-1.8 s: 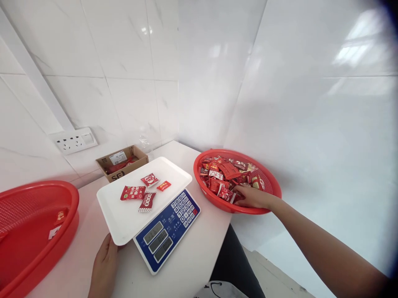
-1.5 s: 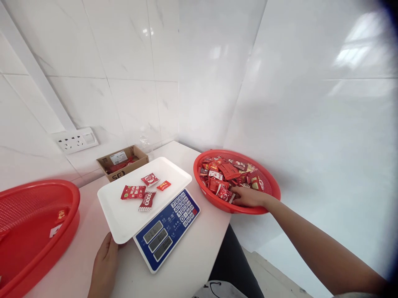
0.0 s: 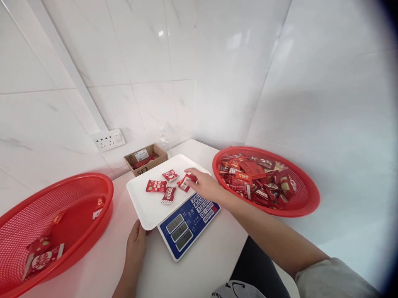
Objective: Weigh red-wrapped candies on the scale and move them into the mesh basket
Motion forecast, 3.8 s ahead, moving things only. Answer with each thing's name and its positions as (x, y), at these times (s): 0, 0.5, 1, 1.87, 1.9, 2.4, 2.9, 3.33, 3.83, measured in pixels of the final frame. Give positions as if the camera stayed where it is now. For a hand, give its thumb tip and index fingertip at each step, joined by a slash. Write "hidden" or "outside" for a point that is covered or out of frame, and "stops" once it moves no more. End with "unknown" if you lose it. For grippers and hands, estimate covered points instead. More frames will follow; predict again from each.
red candy packet with white label: (186, 181) (178, 195) (177, 193) (175, 201) (175, 201) (175, 198) (175, 196) stops
left hand: (146, 219)/(149, 218) (146, 219)/(150, 218) (146, 221)/(149, 216) (146, 221)/(149, 215) (146, 221)/(149, 216) (146, 221)/(150, 217) (146, 221)/(150, 217) (146, 221)/(150, 217) (122, 221)/(128, 218)
right hand: (188, 180)/(184, 171) (181, 192)/(175, 190) (178, 190)/(174, 186) (170, 194)/(167, 187) (168, 194)/(166, 185) (152, 202)/(148, 188) (153, 200)/(149, 184) (160, 186)/(157, 175) (215, 244)/(204, 236)

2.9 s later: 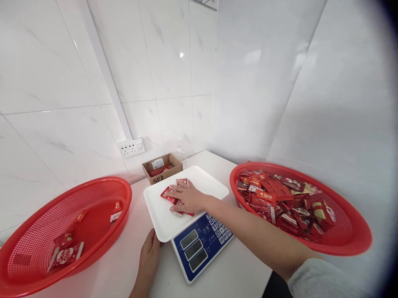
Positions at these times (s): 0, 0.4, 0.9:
left hand: (161, 230)/(163, 227) (160, 230)/(163, 227) (139, 227)/(143, 225)
right hand: (168, 210)/(165, 192) (177, 196)/(173, 184) (234, 270)/(221, 259)

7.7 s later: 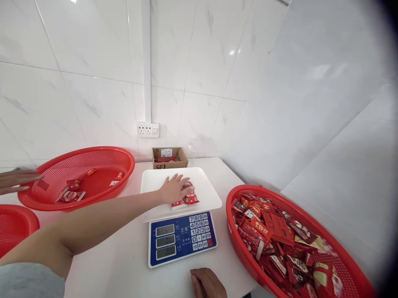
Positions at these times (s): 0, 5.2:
red candy packet with white label: (191, 198) (131, 163)
bunch of red and white candy packets: (182, 195) (132, 163)
left hand: (194, 188)/(190, 179) (138, 163)/(134, 160)

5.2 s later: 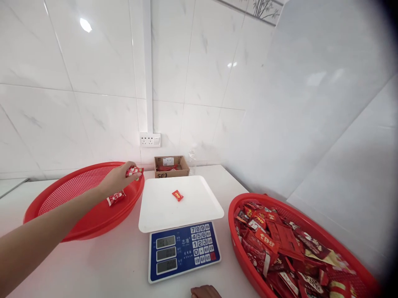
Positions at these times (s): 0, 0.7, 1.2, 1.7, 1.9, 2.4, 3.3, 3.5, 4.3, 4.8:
bunch of red and white candy packets: (134, 172) (113, 200) stops
red and white cartoon couple candy packet: hidden hidden hidden hidden hidden hidden hidden hidden (305, 251) (287, 233)
left hand: (140, 173)/(137, 170) (179, 202)/(180, 196) unknown

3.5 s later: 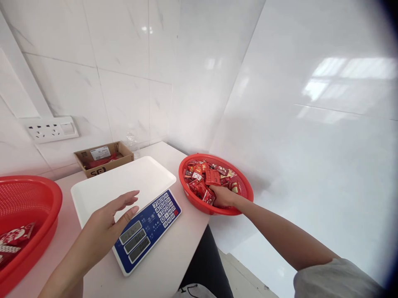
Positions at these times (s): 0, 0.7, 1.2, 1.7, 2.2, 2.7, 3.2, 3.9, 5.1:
red and white cartoon couple candy packet: hidden (222, 177) (214, 172) (143, 182) (148, 177) (146, 179) (142, 185) (142, 186) (128, 209)
orange-red candy packet with gold lettering: hidden hidden (210, 171) (114, 195) stops
left hand: (136, 205)/(137, 193) (136, 206)/(136, 193) (139, 206)/(139, 194) (129, 208)/(129, 189) (127, 209)/(126, 191) (142, 212)/(140, 195) (142, 212)/(139, 196) (142, 213)/(140, 197) (119, 207)/(123, 218)
right hand: (214, 204)/(207, 190) (215, 185)/(221, 188) (205, 174)/(213, 182) (138, 190)/(132, 177) (143, 183)/(141, 164) (142, 182)/(138, 171) (148, 185)/(137, 179) (142, 191)/(136, 190) (137, 199)/(151, 206)

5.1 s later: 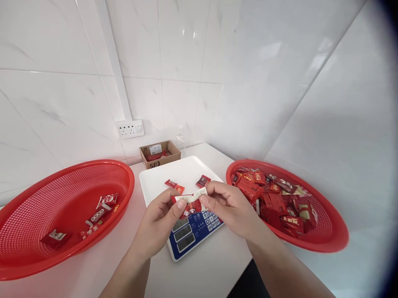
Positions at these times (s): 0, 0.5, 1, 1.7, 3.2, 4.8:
red and white cartoon couple candy packet: (191, 202) (195, 207) (185, 199) (193, 201) (191, 210) (184, 191)
left hand: (186, 199)/(185, 209) (192, 207)/(190, 213) (181, 204)/(184, 207) (175, 207)/(180, 220) (191, 218)/(200, 223) (150, 183)/(151, 180)
right hand: (199, 195)/(210, 205) (196, 200)/(196, 205) (191, 211)/(188, 208) (194, 214)/(191, 225) (199, 216)/(199, 234) (188, 182)/(186, 177)

